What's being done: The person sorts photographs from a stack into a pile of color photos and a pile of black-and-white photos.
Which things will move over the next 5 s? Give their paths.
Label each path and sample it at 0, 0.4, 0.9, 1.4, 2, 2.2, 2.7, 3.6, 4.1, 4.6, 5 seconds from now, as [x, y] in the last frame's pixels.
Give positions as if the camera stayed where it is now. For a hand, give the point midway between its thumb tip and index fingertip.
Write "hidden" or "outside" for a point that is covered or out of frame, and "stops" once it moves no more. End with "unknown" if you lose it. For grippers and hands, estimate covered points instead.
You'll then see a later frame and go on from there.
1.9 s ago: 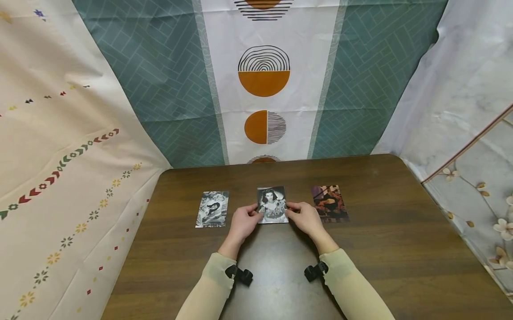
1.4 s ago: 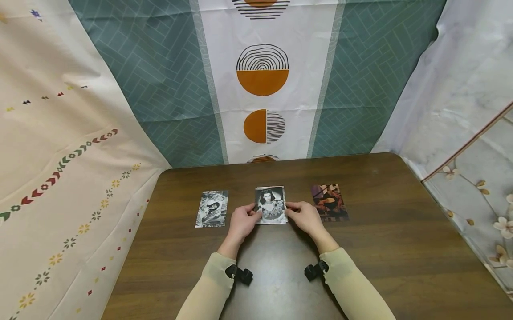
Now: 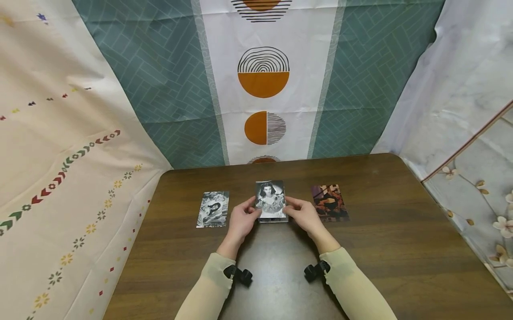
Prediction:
black-and-white portrait photo of a woman: [271, 200] [265, 199] [244, 202] [220, 205] [213, 208] stops
left hand: [256, 204] [250, 203] [230, 206] [206, 211] [199, 213] [199, 213] [200, 213] [199, 212] [199, 211] [198, 210] [203, 206]
right hand: [282, 203] [275, 202] [254, 206] [230, 209] [222, 211] [222, 213] [223, 220] [222, 217] [222, 216] [223, 214] [233, 209]

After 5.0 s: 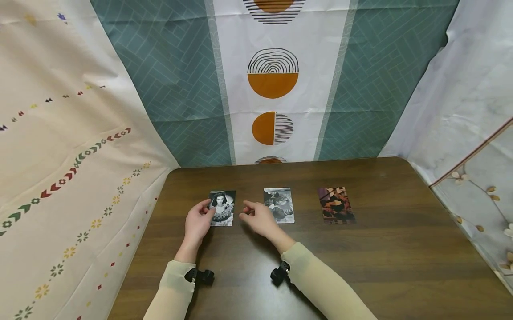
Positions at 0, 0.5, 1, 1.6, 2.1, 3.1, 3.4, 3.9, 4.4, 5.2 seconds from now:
black-and-white photo of figures with a pale top edge: [279, 205] [279, 205] [279, 205] [278, 205] [278, 204] [278, 205] [279, 205] [278, 202] [276, 201] [248, 203]
left hand: [210, 205] [239, 204] [261, 204] [263, 207] [263, 208] [264, 210] [264, 211] [263, 210] [260, 207] [233, 208]
right hand: [240, 208] [267, 201] [289, 201] [290, 204] [290, 205] [289, 207] [290, 206] [290, 203] [287, 203] [258, 206]

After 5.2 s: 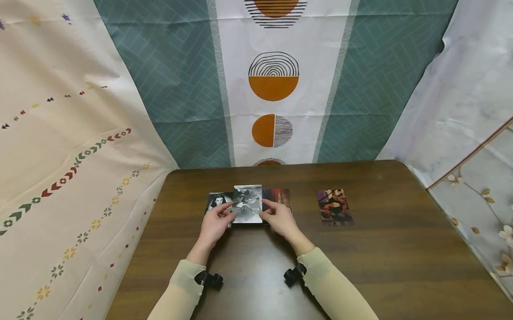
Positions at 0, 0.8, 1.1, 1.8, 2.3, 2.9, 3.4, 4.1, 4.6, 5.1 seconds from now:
black-and-white photo of figures with a pale top edge: [248, 204] [219, 207] stops
left hand: [232, 209] [204, 212] [202, 213] [204, 214] [205, 213] [204, 213] [211, 207] [242, 204] [255, 207] [263, 207]
right hand: [258, 207] [229, 209] [227, 211] [228, 213] [229, 212] [229, 213] [235, 208] [260, 204] [276, 202] [287, 202]

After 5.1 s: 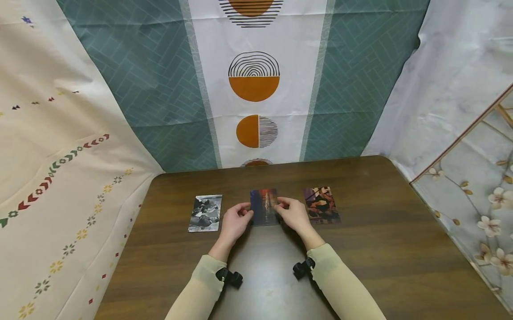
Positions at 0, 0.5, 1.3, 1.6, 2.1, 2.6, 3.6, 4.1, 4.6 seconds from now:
dark blue and red color photo: [265, 206] [265, 207] [264, 207] [264, 207] [264, 207] [264, 207] [263, 206] [268, 202] [289, 201]
left hand: [249, 209] [248, 210] [250, 210] [250, 210] [250, 211] [250, 210] [249, 210] [254, 207] [276, 203]
right hand: [273, 202] [275, 204] [274, 205] [274, 206] [274, 206] [273, 206] [273, 204] [279, 201] [301, 199]

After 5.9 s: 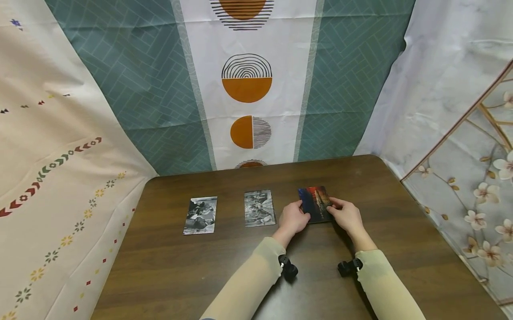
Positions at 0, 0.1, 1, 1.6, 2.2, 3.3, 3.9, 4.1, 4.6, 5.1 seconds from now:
gray black-and-white photo of a group scene: [260, 208] [260, 208] [260, 208] [260, 208] [260, 208] [259, 208] [258, 206] [259, 205] [255, 201] [237, 203]
left hand: [303, 207] [303, 207] [304, 209] [296, 207] [254, 208] [244, 209] [244, 208] [244, 208] [240, 204] [221, 206]
right hand: [327, 203] [327, 203] [325, 201] [314, 197] [275, 204] [269, 207] [269, 206] [269, 205] [265, 201] [247, 204]

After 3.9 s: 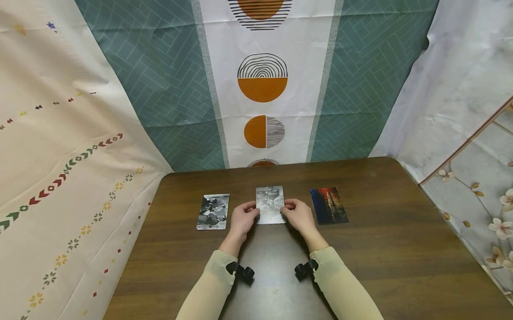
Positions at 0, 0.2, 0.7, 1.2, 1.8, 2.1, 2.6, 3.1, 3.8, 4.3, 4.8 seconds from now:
gray black-and-white photo of a group scene: [270, 204] [271, 204] [267, 200] [249, 201] [221, 208] [214, 209] stops
left hand: [256, 207] [256, 206] [252, 202] [233, 204] [204, 212] [197, 213] [197, 215] [198, 215] [197, 215] [198, 210] [229, 206]
right hand: [280, 206] [281, 204] [277, 200] [259, 202] [230, 208] [222, 210] [220, 212] [222, 212] [223, 214] [231, 213] [264, 205]

